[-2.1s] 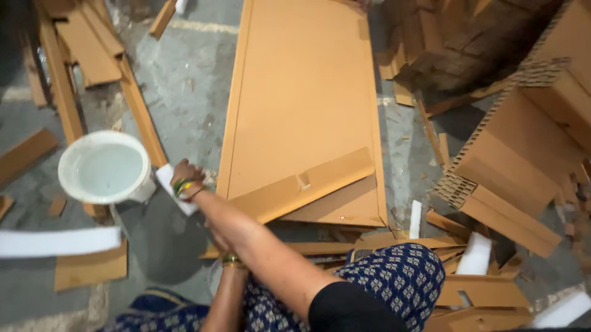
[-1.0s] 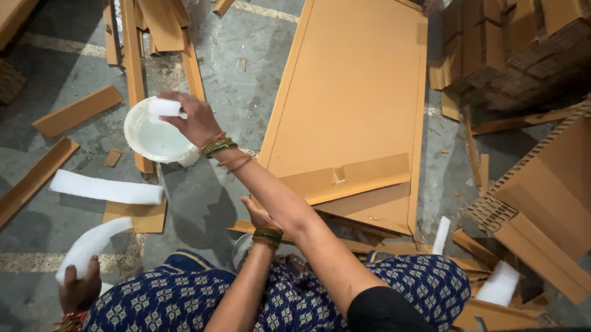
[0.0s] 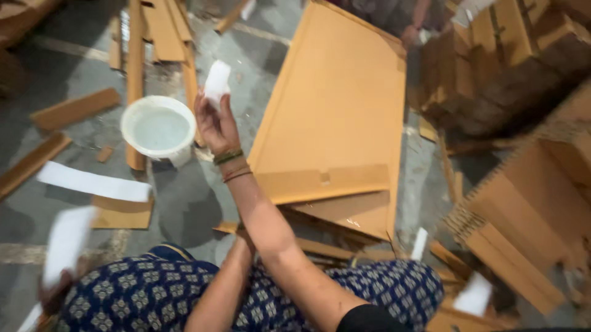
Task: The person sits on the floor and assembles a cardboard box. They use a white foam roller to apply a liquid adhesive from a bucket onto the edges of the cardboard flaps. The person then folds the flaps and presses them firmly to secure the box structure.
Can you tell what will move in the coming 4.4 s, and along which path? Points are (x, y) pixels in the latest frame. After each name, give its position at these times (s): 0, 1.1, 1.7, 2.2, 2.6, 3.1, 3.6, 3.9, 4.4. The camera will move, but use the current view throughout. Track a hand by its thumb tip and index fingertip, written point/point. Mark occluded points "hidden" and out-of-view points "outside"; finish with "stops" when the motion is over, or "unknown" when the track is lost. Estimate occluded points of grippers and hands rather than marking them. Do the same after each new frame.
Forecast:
small white foam strip applicator: (217, 83) (278, 201) (271, 197) (334, 182) (320, 174) (330, 174) (322, 183) (335, 182) (256, 186)
notched brown cardboard angle strip: (316, 184) (309, 178) (309, 176) (307, 176) (308, 171) (303, 172) (304, 173) (305, 175) (304, 169)
left hand: (243, 190)/(260, 183) (228, 171)/(247, 160) (230, 174)/(249, 164) (227, 173)/(248, 161) (233, 171)/(251, 160) (223, 171)/(243, 159) (223, 171)/(244, 159) (223, 169)/(245, 158) (220, 173)/(251, 162)
right hand: (227, 94)/(205, 87) (275, 204)/(285, 193) (270, 200)/(280, 193) (327, 183)/(341, 185) (312, 172)/(327, 171) (326, 175)/(341, 175) (317, 181)/(330, 181) (326, 181)/(342, 183) (257, 188)/(265, 182)

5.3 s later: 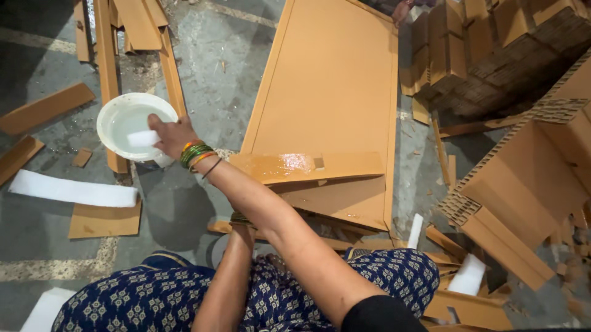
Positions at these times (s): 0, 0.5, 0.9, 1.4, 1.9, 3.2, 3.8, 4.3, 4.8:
small white foam strip applicator: (145, 139) (150, 157) (172, 116) (224, 84) (276, 162) (234, 156) (230, 162) (234, 152) (314, 178)
notched brown cardboard angle strip: (306, 167) (306, 169) (306, 165) (286, 164) (280, 164) (284, 168) (286, 170) (297, 175) (294, 176)
left hand: (219, 180)/(243, 166) (221, 182)/(244, 168) (225, 182)/(249, 169) (185, 175)/(213, 149) (168, 174)/(205, 137) (176, 170)/(214, 136) (172, 166)/(207, 128) (170, 178)/(209, 130) (166, 180)/(209, 132)
right hand: (152, 144)/(150, 123) (163, 145)/(147, 139) (166, 120)/(171, 117) (243, 92)/(215, 91) (267, 174)/(270, 156) (231, 153)/(230, 137) (230, 174)/(225, 160) (227, 166)/(229, 151) (308, 182)/(310, 167)

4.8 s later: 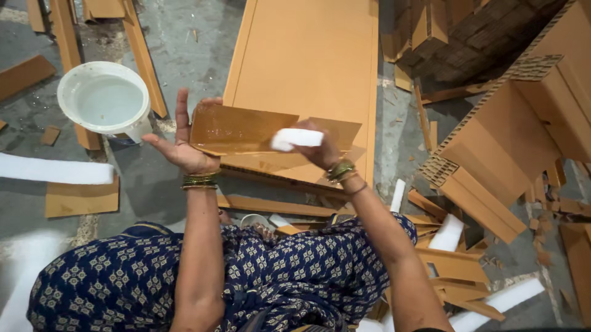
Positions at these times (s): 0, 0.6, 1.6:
small white foam strip applicator: (296, 138) (221, 122) (300, 143)
right hand: (291, 143)/(292, 128) (229, 135)/(232, 102) (293, 137)/(306, 140)

